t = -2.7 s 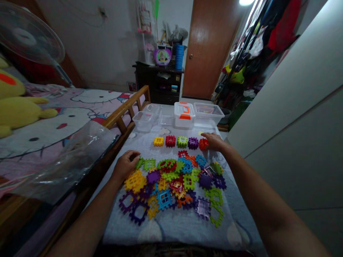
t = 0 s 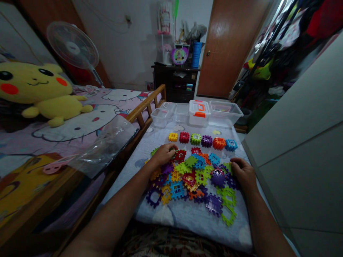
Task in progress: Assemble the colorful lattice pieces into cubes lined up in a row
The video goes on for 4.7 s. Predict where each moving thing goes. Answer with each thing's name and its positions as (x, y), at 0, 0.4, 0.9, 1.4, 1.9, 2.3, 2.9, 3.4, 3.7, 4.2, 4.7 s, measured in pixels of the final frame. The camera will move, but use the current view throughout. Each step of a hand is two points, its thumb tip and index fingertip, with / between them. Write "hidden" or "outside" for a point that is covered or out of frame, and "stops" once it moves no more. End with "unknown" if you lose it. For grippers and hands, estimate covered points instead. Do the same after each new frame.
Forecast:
red ring lattice piece: (180, 155) (176, 155) (169, 153) (165, 152) (178, 159) (174, 156) stops
left hand: (175, 152)/(178, 152) (177, 159)/(182, 155) (166, 153)/(174, 146) (162, 150)/(169, 144) (173, 151)/(180, 147) (170, 156)/(174, 149) (162, 160)/(166, 152) (161, 156)/(162, 154) (157, 151)/(160, 150) (165, 155)/(169, 152) (171, 155)/(173, 155)

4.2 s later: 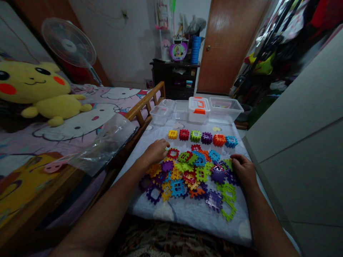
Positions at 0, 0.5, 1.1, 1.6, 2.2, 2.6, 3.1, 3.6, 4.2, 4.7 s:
green lattice piece: hidden hidden (172, 150) (174, 151) (161, 150) (162, 150) (163, 150) (172, 147) (172, 149) (169, 144)
red ring lattice piece: (173, 153) (173, 154) (188, 155) (185, 157) stops
left hand: (165, 152)/(169, 150) (171, 152)/(173, 153) (186, 159)/(186, 160) (171, 158)/(173, 151) (154, 153)/(164, 146) (158, 155)/(164, 149) (159, 156)/(164, 150) (169, 152)/(174, 145) (169, 154)/(172, 147) (165, 149)/(169, 142)

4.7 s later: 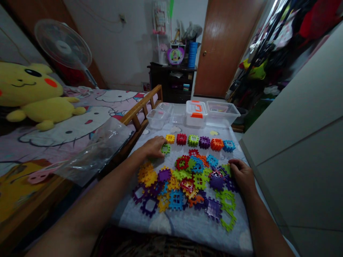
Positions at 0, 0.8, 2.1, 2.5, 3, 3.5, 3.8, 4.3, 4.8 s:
green lattice piece: (153, 156) (153, 156) (153, 156) (153, 156) (153, 156) (153, 156) (154, 151) (157, 156) (158, 137)
green lattice piece: (166, 149) (159, 138) (159, 138) (159, 138) (159, 138) (159, 138) (159, 138) (159, 138) hidden
left hand: (162, 155)/(166, 146) (156, 143)/(161, 137) (156, 143)/(162, 134) (154, 154)/(157, 144) (154, 158)/(154, 151) (155, 161)/(153, 152) (154, 153)/(155, 151) (158, 164)/(159, 154) (156, 142)/(160, 135)

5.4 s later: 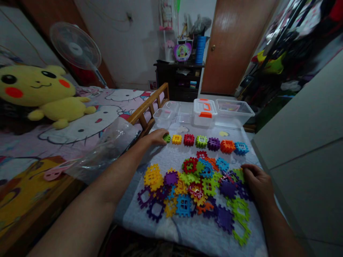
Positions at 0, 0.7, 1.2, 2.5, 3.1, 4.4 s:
yellow lattice piece: (153, 176) (153, 176) (153, 176) (153, 176) (153, 176) (159, 164)
left hand: (165, 143)/(168, 137) (165, 143)/(170, 137) (165, 144)/(170, 136) (156, 156)/(162, 142) (154, 185)/(154, 167) (161, 176)/(160, 160)

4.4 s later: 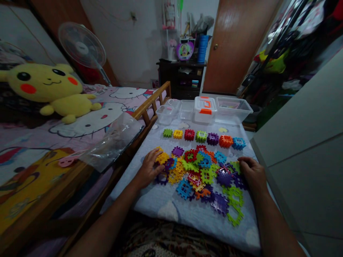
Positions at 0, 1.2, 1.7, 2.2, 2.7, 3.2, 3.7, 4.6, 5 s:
yellow lattice piece: (161, 156) (159, 154) (160, 154) (168, 150) (172, 148) (174, 148) (172, 144) (167, 151) (166, 151)
solid purple lattice piece: (178, 151) (190, 155) (188, 152) stops
left hand: (163, 165)/(163, 152) (184, 161)/(195, 152) (161, 158)/(159, 147) (162, 152)/(165, 146) (168, 150)/(167, 147) (171, 154)/(171, 146) (168, 144)/(169, 144) (163, 154)/(168, 148) (166, 153)/(168, 148)

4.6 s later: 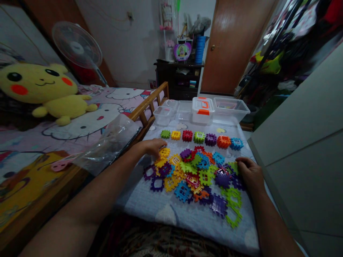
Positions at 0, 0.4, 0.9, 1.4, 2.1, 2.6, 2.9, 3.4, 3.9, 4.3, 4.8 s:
yellow lattice piece: (164, 153) (164, 152) (163, 153) (164, 150) (165, 146) (164, 147) (165, 147) (176, 133) stops

